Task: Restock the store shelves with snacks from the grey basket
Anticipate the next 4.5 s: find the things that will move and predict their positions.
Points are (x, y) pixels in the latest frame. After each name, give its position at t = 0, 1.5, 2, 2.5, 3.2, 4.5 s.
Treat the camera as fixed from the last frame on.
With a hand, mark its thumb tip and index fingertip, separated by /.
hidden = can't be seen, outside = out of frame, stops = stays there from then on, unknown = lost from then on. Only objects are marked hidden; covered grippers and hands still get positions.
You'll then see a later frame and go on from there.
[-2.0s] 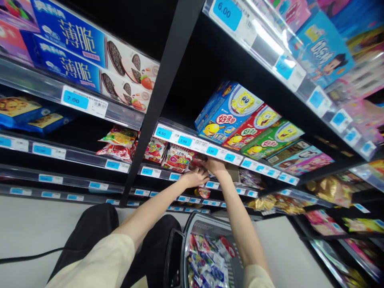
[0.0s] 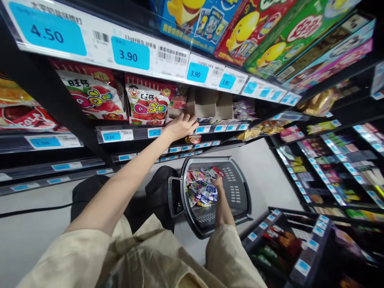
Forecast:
red and white QQ candy bag: hidden (220, 194) (202, 185) (170, 170) (109, 172) (187, 176)
left hand: (191, 124)/(193, 124) (192, 125)/(193, 126) (194, 162)/(194, 152) unknown

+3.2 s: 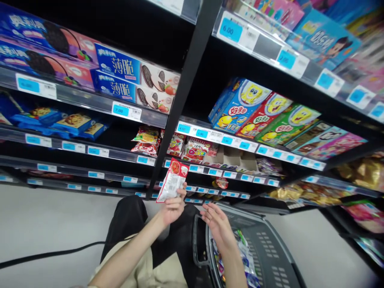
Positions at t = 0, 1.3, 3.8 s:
red and white QQ candy bag: (172, 181) (219, 200) (195, 150)
left hand: (180, 190)/(180, 180) (195, 163)/(198, 159) (192, 167)/(198, 159)
right hand: (209, 209)/(208, 204) (209, 206)/(212, 196) (201, 143)/(205, 140)

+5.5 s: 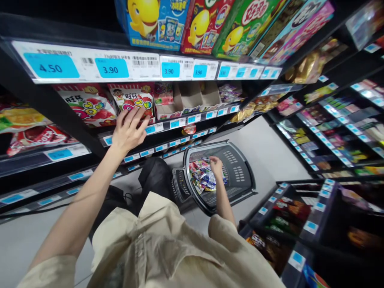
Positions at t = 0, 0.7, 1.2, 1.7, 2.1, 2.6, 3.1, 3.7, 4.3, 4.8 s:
pink peach QQ candy packet: hidden hidden hidden (199, 165) (201, 161) (178, 169) (137, 187) (131, 194) (119, 194) (115, 208)
left hand: (143, 132)/(151, 118) (145, 132)/(151, 115) (181, 181)/(187, 173) (181, 214)/(187, 208) (179, 212)/(186, 207) (177, 204)/(182, 201) (144, 190)/(140, 184) (112, 189)/(134, 185) (103, 187)/(109, 186) unknown
right hand: (211, 161)/(207, 159) (188, 169)/(190, 168) (195, 173)/(196, 170) (199, 166)/(200, 161) (206, 158)/(207, 157) (189, 164)/(192, 165) (141, 196)/(144, 189) (140, 195)/(141, 198) (136, 206)/(141, 200) (121, 242)/(106, 259)

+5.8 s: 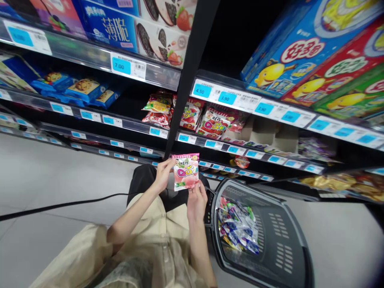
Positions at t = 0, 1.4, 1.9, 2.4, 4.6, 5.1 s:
pink peach QQ candy packet: (186, 171) (270, 146) (240, 126) (232, 130) (238, 124) (238, 124)
left hand: (176, 159)/(177, 163) (227, 143)/(234, 139) (226, 143)/(231, 142) (226, 144)/(231, 143) (224, 142)/(230, 138) (224, 142)/(231, 139)
right hand: (196, 183)/(196, 180) (250, 146)/(270, 143) (233, 124)/(248, 122) (230, 128)/(233, 129) unknown

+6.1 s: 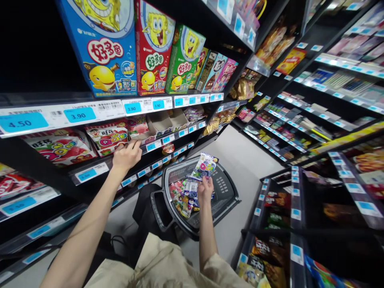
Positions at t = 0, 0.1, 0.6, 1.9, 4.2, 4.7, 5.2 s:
purple and white QQ candy packet: (204, 166) (205, 169) (185, 173) (182, 170) hidden hidden hidden
left hand: (138, 149)/(142, 141) (138, 149)/(142, 142) (136, 149)/(141, 141) (164, 138)/(168, 132) (165, 140)/(167, 140) (163, 141)/(169, 140) (180, 196)/(181, 195)
right hand: (203, 177)/(205, 174) (200, 174)/(204, 169) (182, 172)/(183, 170) (186, 168)/(186, 172) (164, 115)/(162, 113) (191, 209)/(191, 204) (184, 211)/(182, 206)

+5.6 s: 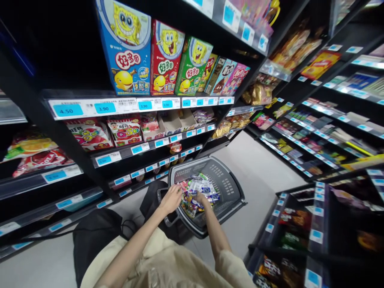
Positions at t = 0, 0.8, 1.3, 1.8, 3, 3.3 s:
purple and white QQ candy packet: hidden (203, 187) (193, 177) (181, 177) (178, 176) (183, 174)
left hand: (180, 196)/(184, 195) (179, 196)/(182, 197) (178, 190)/(182, 184) (174, 186)/(176, 175) (169, 178)/(168, 173) (176, 188)/(173, 172)
right hand: (194, 198)/(195, 193) (204, 187)/(203, 182) (200, 176)/(201, 177) (189, 170)/(192, 171) (186, 172)/(188, 171) (189, 172)/(192, 168)

